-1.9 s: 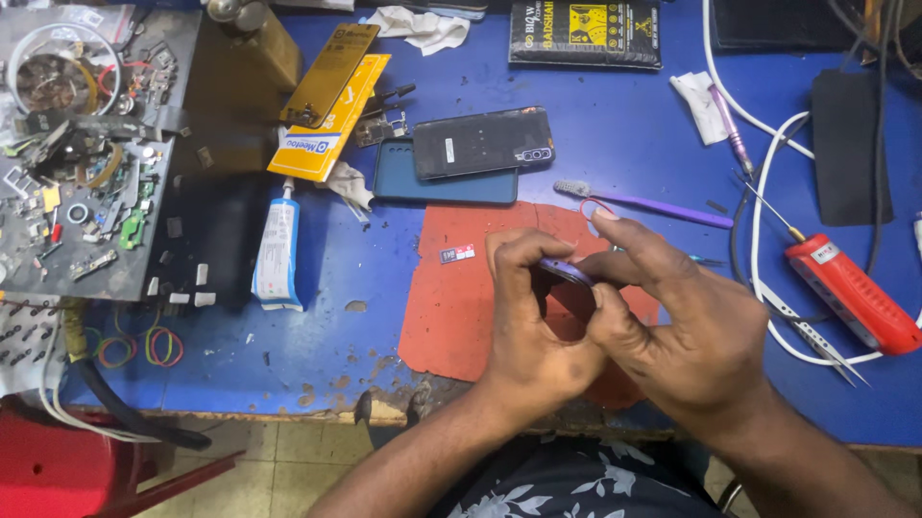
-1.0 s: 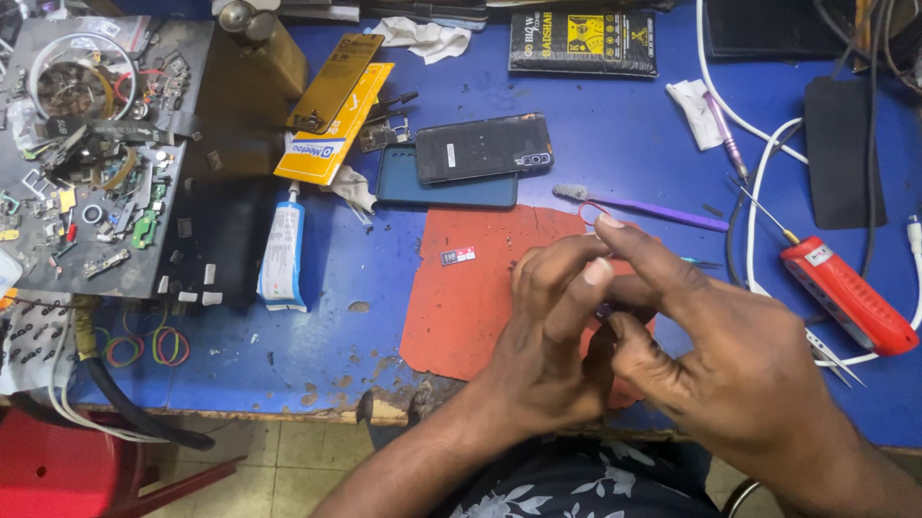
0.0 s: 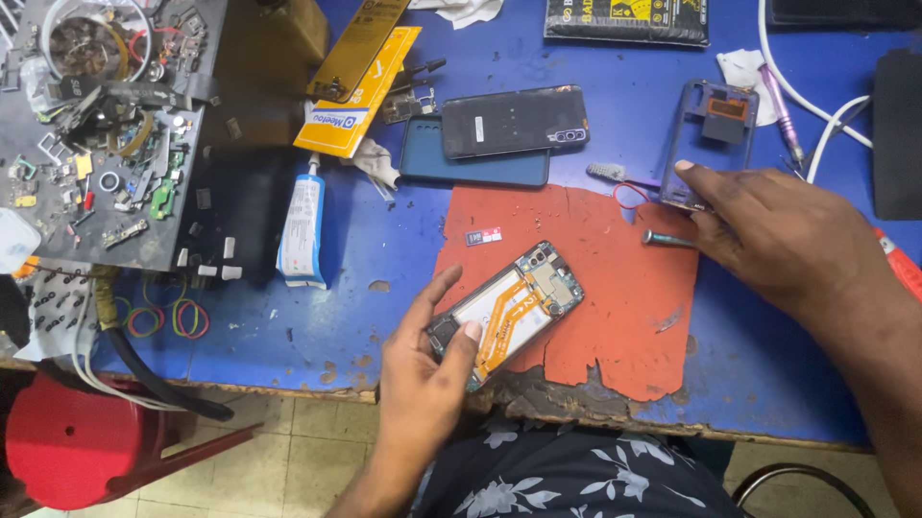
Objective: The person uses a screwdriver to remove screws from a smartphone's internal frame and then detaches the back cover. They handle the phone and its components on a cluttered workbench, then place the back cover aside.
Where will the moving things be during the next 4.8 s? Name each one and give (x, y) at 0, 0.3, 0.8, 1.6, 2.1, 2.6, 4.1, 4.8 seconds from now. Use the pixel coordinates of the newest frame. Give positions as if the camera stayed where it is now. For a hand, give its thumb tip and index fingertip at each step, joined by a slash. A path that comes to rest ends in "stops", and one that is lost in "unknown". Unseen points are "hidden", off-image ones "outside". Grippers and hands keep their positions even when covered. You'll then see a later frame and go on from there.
opened smartphone body with orange flex cables: (504, 312) (511, 274) (577, 291) (590, 294) (538, 278) (552, 268) (560, 288) (573, 298)
left hand: (473, 327)/(454, 270) (481, 327)/(472, 275) (586, 357)/(579, 303) (590, 362)/(587, 303) (553, 324)/(542, 256) (566, 334)/(562, 272) (568, 356)/(575, 277) (573, 363)/(585, 283)
right hand: (697, 210)/(692, 168) (721, 216)/(722, 178) (623, 288)/(619, 264) (610, 279)/(625, 257) (633, 317)/(652, 297) (622, 310)/(651, 299) (635, 359)/(620, 331) (648, 355)/(624, 347)

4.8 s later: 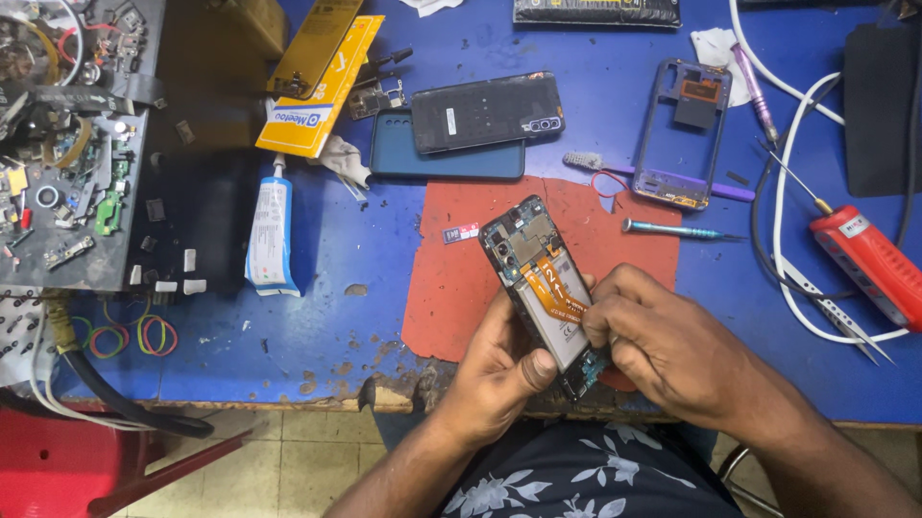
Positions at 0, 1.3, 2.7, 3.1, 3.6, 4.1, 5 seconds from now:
opened smartphone body with orange flex cables: (545, 295) (515, 285) (575, 278) (580, 280) (546, 280) (473, 250) (507, 266)
copper-backed phone display panel: hidden hidden hidden hidden (575, 341) (620, 389) (630, 309)
left hand: (545, 361)/(557, 278) (531, 351)/(526, 261) (502, 286)/(624, 235) (516, 287)/(630, 245) (475, 249)/(601, 207) (348, 223)/(483, 161) (414, 242)/(506, 155)
right hand: (622, 348)/(598, 341) (596, 365)/(598, 320) (630, 280)/(616, 256) (640, 270)/(629, 258) (614, 354)/(646, 310) (699, 422)/(667, 398) (623, 338)/(721, 217)

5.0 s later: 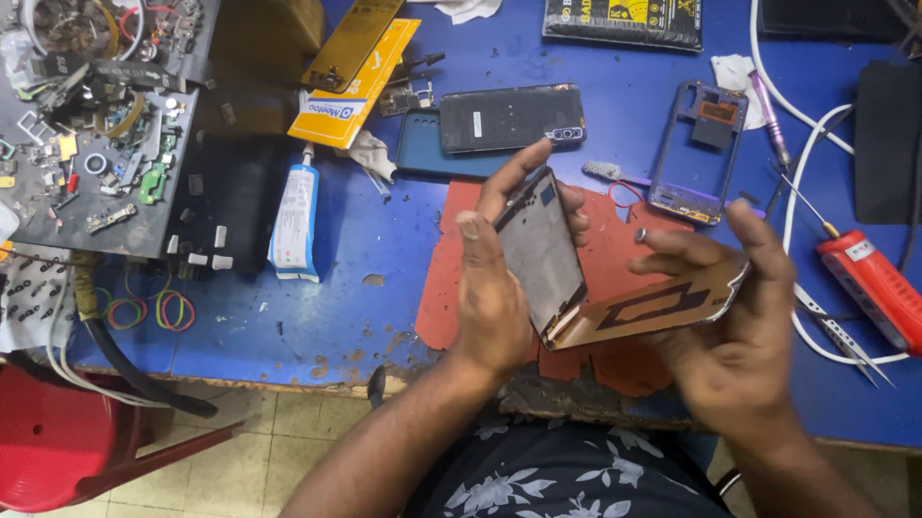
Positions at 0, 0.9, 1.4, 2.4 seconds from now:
opened smartphone body with orange flex cables: (540, 253) (657, 259) (660, 262) (631, 269)
copper-backed phone display panel: (651, 305) (742, 229) (750, 237) (712, 247)
left hand: (459, 221)/(541, 150) (612, 285)/(579, 201) (651, 369)/(671, 337) (633, 362)/(656, 331)
right hand: (644, 333)/(744, 220) (728, 344)/(628, 300) (718, 350)/(643, 298) (692, 352)/(621, 295)

